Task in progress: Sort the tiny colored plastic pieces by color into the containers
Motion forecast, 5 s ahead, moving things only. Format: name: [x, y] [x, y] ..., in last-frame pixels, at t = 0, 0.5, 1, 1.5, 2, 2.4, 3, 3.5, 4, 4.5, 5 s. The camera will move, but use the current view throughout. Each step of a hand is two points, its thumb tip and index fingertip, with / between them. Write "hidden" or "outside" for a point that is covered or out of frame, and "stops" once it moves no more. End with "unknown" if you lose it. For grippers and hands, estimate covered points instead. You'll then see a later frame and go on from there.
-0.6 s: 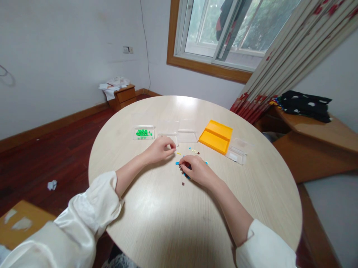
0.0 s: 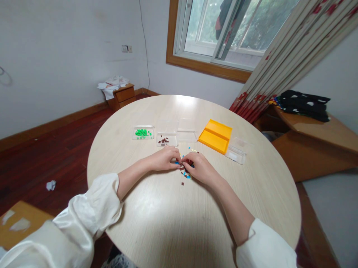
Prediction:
tiny brown plastic piece: [182, 166] [182, 166] [182, 168] [182, 166] [182, 165] [182, 164] [183, 163] [184, 160] [174, 145] hidden hidden
left hand: [182, 166]/[181, 167] [181, 165]/[182, 164] [180, 166]/[182, 166] [179, 165]/[181, 165] [178, 164]/[180, 165] [177, 164]/[181, 165] [178, 163]/[181, 166] [180, 161]/[181, 166] [171, 146]/[175, 147] [163, 135]/[165, 136] [175, 145]/[176, 143]
right hand: [184, 163]/[181, 165] [185, 162]/[183, 166] [185, 169]/[184, 168] [184, 168]/[184, 168] [184, 167]/[185, 168] [185, 165]/[185, 168] [186, 165]/[186, 166] [187, 162]/[188, 164] [189, 158]/[188, 160] [189, 160]/[186, 161] [190, 157]/[186, 156]

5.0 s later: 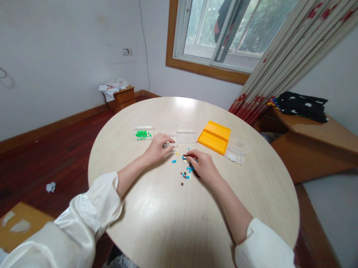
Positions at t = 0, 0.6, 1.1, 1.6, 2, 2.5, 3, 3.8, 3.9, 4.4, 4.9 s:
tiny brown plastic piece: hidden hidden hidden [191, 163] [191, 157] [190, 156] [185, 156] [165, 141] [166, 141] hidden hidden
thin brown plastic piece: hidden hidden hidden hidden hidden hidden hidden [195, 177] [195, 176] [193, 164] [185, 161]
left hand: [174, 146]/[175, 145] [172, 144]/[174, 144] [162, 141]/[164, 139] [165, 142]/[167, 142] [171, 145]/[171, 146] [178, 153]/[178, 153] [184, 159]/[186, 158] [164, 140]/[164, 142] [165, 141]/[164, 142] [173, 148]/[173, 149] [184, 163]/[185, 163]
right hand: [189, 158]/[184, 157] [190, 156]/[187, 156] [198, 163]/[193, 164] [194, 164]/[193, 167] [193, 158]/[192, 161] [191, 157]/[190, 159] [184, 157]/[186, 155] [199, 179]/[198, 179] [199, 178]/[197, 180] [194, 165]/[192, 167] [186, 162]/[188, 161]

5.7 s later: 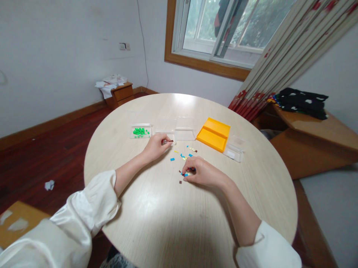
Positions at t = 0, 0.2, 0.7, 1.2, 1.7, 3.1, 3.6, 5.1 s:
tiny brown plastic piece: [183, 175] [183, 175] [186, 162] [184, 155] [183, 155] hidden hidden hidden
tiny brown plastic piece: hidden hidden hidden hidden hidden [185, 167] [185, 153] [167, 139]
left hand: [170, 143]/[170, 145] [166, 139]/[166, 141] [166, 138]/[165, 137] [182, 156]/[182, 155] [184, 158]/[182, 157] [167, 139]/[166, 142] [184, 156]/[181, 154] [165, 141]/[168, 141]
right hand: [186, 177]/[183, 177] [187, 176]/[184, 178] [188, 162]/[186, 164] [185, 155]/[183, 158] [184, 155]/[181, 159] [186, 165]/[185, 168] [186, 152]/[185, 155] [183, 170]/[182, 173]

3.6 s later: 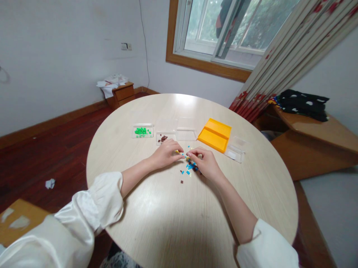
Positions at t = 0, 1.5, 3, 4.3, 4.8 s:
tiny brown plastic piece: [187, 154] [168, 140] hidden hidden hidden
tiny brown plastic piece: hidden [182, 174] [186, 157] [168, 139] hidden
left hand: [186, 157]/[182, 155] [167, 142]/[169, 142] [184, 158]/[184, 159] [167, 139]/[168, 139] [176, 147]/[176, 148]
right hand: [188, 153]/[187, 157] [184, 171]/[184, 174] [187, 157]/[186, 158] [193, 166]/[190, 166] [191, 162]/[188, 164]

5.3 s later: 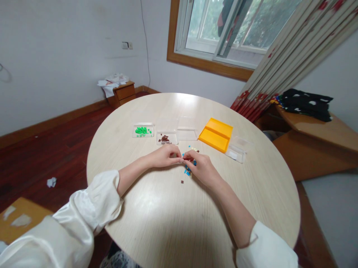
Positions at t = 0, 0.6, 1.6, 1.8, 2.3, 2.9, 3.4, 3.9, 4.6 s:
small brown square plastic piece: [182, 182] [182, 182] [185, 159] [185, 157] [185, 154] [175, 144] hidden hidden hidden
tiny brown plastic piece: [183, 159] [167, 138] hidden hidden hidden hidden hidden hidden hidden
tiny brown plastic piece: hidden hidden hidden hidden hidden hidden [195, 170] [195, 169] [195, 157]
left hand: [184, 160]/[181, 162] [166, 137]/[166, 140] [178, 150]/[178, 149] [183, 157]/[183, 156] [185, 157]/[184, 157] [173, 145]/[173, 145] [165, 139]/[164, 140] stops
right hand: [184, 161]/[182, 161] [184, 184]/[182, 183] [187, 158]/[185, 161] [186, 156]/[183, 160] [186, 155]/[183, 160] [197, 169]/[199, 172] [197, 172]/[198, 172] [198, 170]/[198, 174] [196, 158]/[195, 162]

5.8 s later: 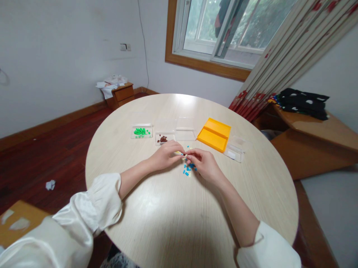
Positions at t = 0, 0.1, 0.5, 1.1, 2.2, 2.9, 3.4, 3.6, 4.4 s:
tiny brown plastic piece: [186, 154] [186, 153] [185, 153] [185, 153] [185, 154] [185, 153] [184, 153] [177, 144] [167, 138]
left hand: [185, 156]/[186, 157] [184, 155]/[186, 156] [182, 155]/[184, 154] [181, 153]/[185, 153] [182, 155]/[184, 155] [183, 155]/[185, 156] [183, 154]/[184, 155] [174, 145]/[177, 146] [166, 139]/[167, 139]
right hand: [188, 156]/[183, 156] [188, 155]/[184, 154] [187, 154]/[187, 151] [187, 156]/[187, 157] [186, 153]/[187, 154] [185, 152]/[189, 154] [185, 153]/[188, 154] [195, 152]/[194, 153] [202, 162]/[201, 166]

